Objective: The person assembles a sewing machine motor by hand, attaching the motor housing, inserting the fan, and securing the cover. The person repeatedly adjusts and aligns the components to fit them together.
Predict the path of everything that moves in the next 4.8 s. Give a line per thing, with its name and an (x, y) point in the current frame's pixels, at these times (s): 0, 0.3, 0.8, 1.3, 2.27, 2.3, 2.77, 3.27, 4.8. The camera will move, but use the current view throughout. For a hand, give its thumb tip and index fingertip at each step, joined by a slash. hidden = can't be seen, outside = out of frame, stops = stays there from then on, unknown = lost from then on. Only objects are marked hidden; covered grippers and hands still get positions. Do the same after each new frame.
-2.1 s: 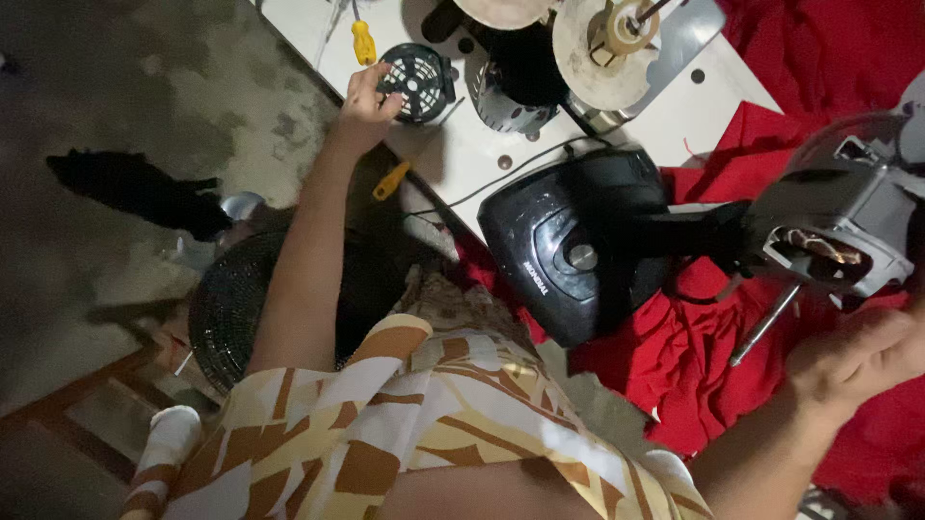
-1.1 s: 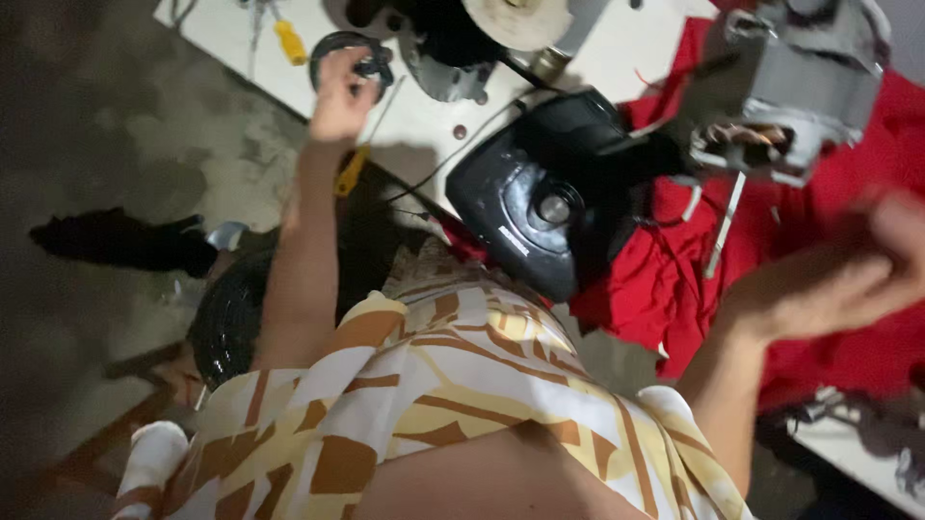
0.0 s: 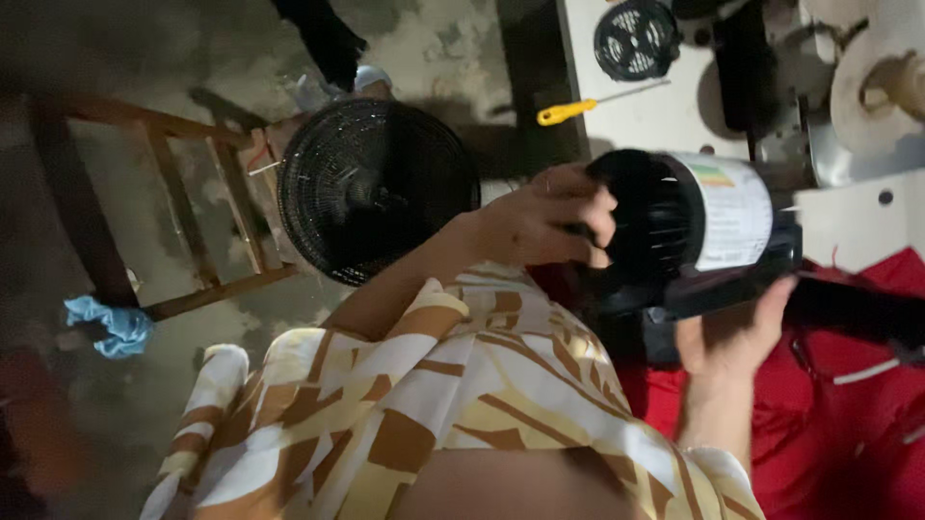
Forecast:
black cylindrical motor housing with label: (676, 224) (659, 258) outside outside outside outside outside outside outside
black fan stand with metal motor: (802, 300) (802, 300) (802, 300) (742, 236) (761, 258) (762, 257) (755, 250) (750, 234) (734, 212)
left hand: (584, 261)/(585, 254) (563, 283)/(566, 272) (587, 203)/(656, 260) outside outside outside outside outside (924, 122)/outside
right hand: (788, 293)/(742, 232) (727, 289)/(724, 216) outside unknown

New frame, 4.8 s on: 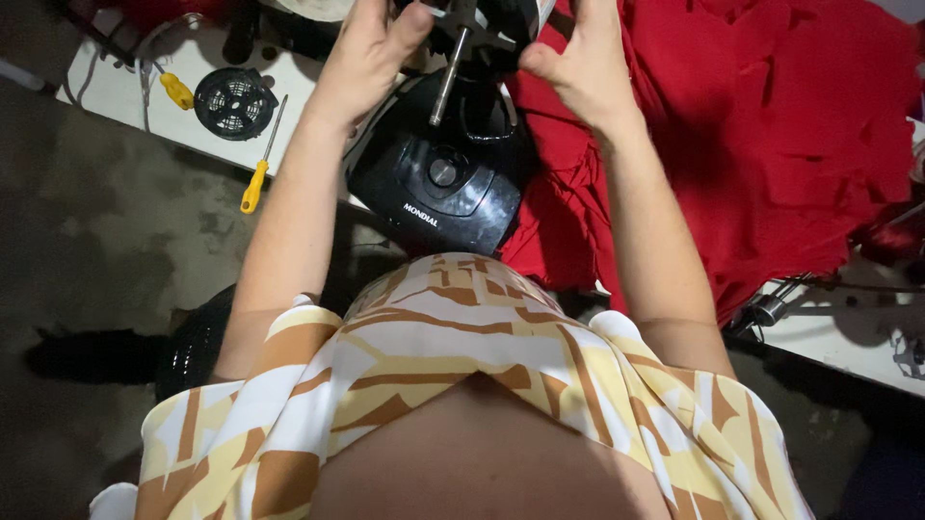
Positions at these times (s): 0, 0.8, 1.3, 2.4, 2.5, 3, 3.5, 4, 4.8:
black cylindrical motor housing with label: (491, 20) outside outside (508, 3) outside outside outside outside outside
black fan stand with metal motor: (455, 142) (463, 148) (450, 146) (470, 144) (479, 142) (491, 153) (495, 141) stops
left hand: (428, 14)/outside (438, 67)/outside (434, 84)/outside (458, 65)/outside (484, 68)/outside (536, 68)/outside (523, 72)/outside (528, 67)/outside (529, 86)/outside

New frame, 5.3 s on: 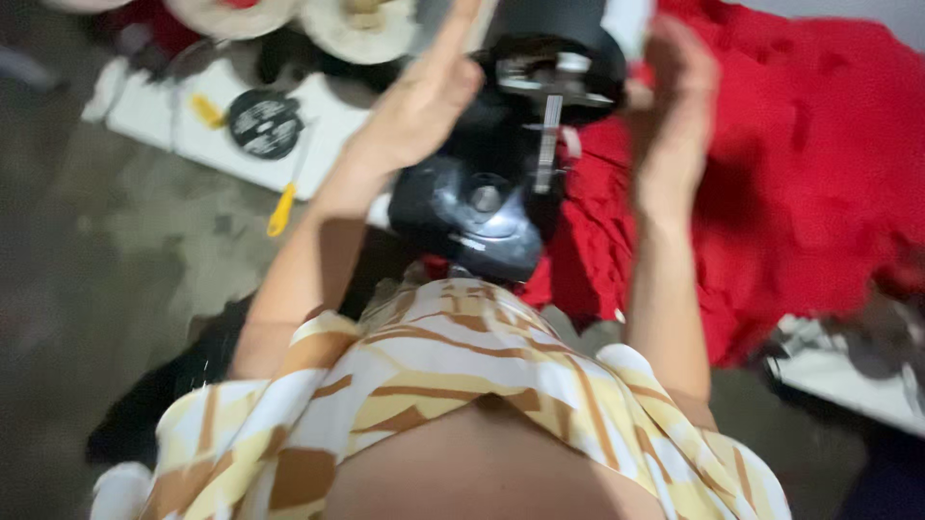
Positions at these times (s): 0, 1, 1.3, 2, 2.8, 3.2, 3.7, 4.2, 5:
black cylindrical motor housing with label: (561, 32) (549, 14) stops
round black vented motor cover: (264, 124) (291, 112) (286, 103) (551, 150) (497, 241) (498, 239) (487, 243) (425, 208) (482, 265)
black fan stand with metal motor: (488, 166) (492, 136) stops
left hand: (481, 76)/outside (279, 120)/(234, 98) (266, 112)/(246, 75) (461, 143)/(477, 79) (404, 218)/(419, 217) (402, 217)/(420, 216) (396, 219)/(411, 216) (452, 183)/(462, 161) (404, 255)/(423, 236)
right hand: (710, 95)/(684, 47) (490, 273)/(485, 269) (487, 273)/(480, 264) (567, 195)/(565, 173) (532, 244)/(560, 225) (530, 235)/(552, 217) (520, 232)/(538, 212) (472, 244)/(461, 202) (493, 257)/(558, 168)

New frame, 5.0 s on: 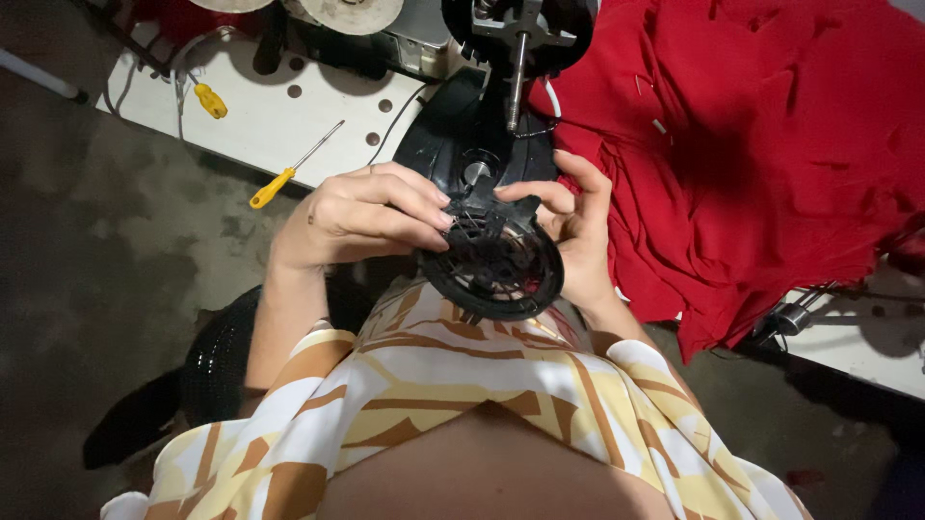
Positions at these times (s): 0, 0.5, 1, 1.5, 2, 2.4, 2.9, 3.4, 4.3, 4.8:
black cylindrical motor housing with label: (517, 23) (517, 23) (517, 23) (517, 23) (517, 23) (517, 23) (517, 23) outside outside outside
round black vented motor cover: (491, 257) (503, 129) (497, 90) (500, 106) (498, 56) (496, 54) (489, 57) (496, 48) stops
black fan stand with metal motor: (477, 142) (477, 142) (477, 142) (477, 142) (477, 142) (477, 142) (477, 142) (490, 147) (536, 124) (536, 119)
left hand: (414, 255)/(431, 234) (431, 160)/(433, 94) (426, 129)/(415, 46) (434, 147)/(430, 80) (433, 77)/(417, 25) (432, 74)/(407, 13) (425, 65)/(408, 12) (426, 65)/outside (432, 59)/outside (452, 40)/outside
right hand: (504, 250)/(562, 154) (536, 172)/(554, 166) (531, 168)/(556, 140) (533, 164)/(551, 149) (531, 113)/(556, 96) (531, 108)/(558, 102) (531, 108)/(554, 103) (536, 102)/(587, 76) (533, 98)/(582, 100) (506, 99)/outside

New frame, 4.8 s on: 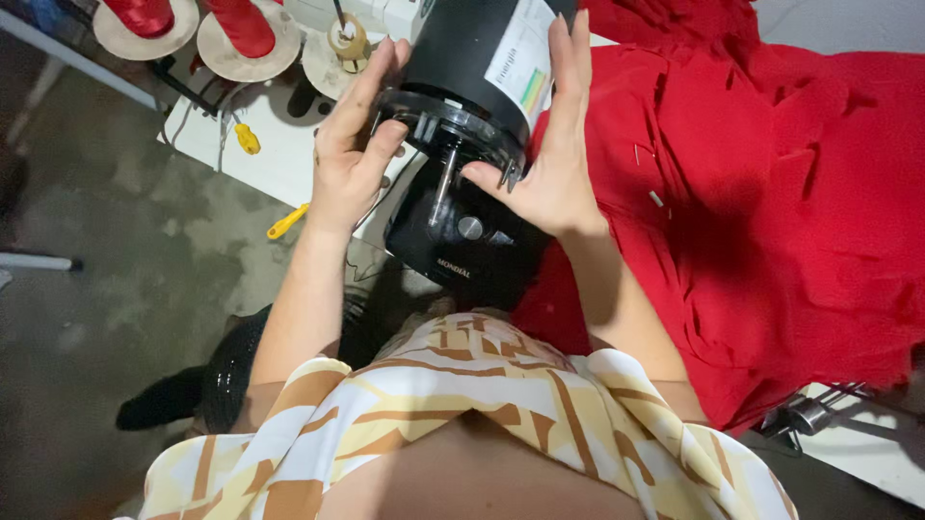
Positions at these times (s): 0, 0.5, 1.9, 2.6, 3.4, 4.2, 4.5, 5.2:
black cylindrical motor housing with label: (484, 55) (474, 57) (415, 137) (419, 94) (486, 53) (528, 64) (525, 101) (457, 92)
round black vented motor cover: (451, 133) (450, 138) (438, 129) (439, 103) (452, 121) (422, 89) (414, 102) (378, 110)
black fan stand with metal motor: (470, 209) (464, 203) (415, 242) (410, 246) (460, 187) (465, 195) (466, 219) (416, 215)
left hand: (406, 125)/(391, 53) (403, 131)/(393, 66) (391, 97)/(391, 108) (393, 107)/(377, 61) (406, 115)/(404, 62) (412, 56)/(430, 4) (441, 58)/outside (380, 181)/(366, 13)
right hand: (463, 174)/(575, 42) (457, 160)/(554, 51) (482, 105)/(497, 98) (474, 128)/(517, 59) (547, 135)/(559, 48) (481, 174)/(499, 151) (472, 207)/(513, 157) (497, 187)/(580, 23)

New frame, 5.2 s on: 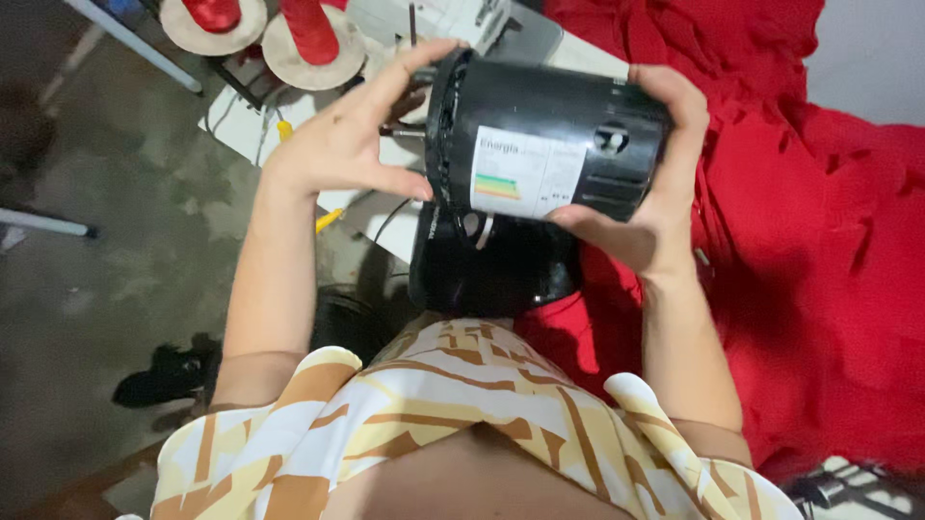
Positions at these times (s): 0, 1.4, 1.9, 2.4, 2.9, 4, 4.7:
black cylindrical motor housing with label: (552, 142) (545, 157) (552, 159) (540, 181) (552, 199) (574, 159) (501, 176)
round black vented motor cover: (442, 133) (443, 140) (454, 150) (434, 163) (451, 184) (466, 144) (399, 170)
black fan stand with metal motor: (494, 248) (481, 259) (476, 270) (465, 273) (460, 295) (485, 266) (456, 278)
left hand: (431, 200)/(450, 44) (441, 214)/(466, 44) (445, 234)/(474, 69) (438, 264)/(472, 69) (420, 281)/(461, 88) (393, 103)/(390, 5) (317, 101)/outside
right hand: (545, 223)/(651, 86) (540, 206)/(632, 103) (669, 140)/(621, 104) (606, 175)/(596, 136) (669, 160)/(629, 121) (748, 114)/(678, 73) (593, 150)/(571, 111)

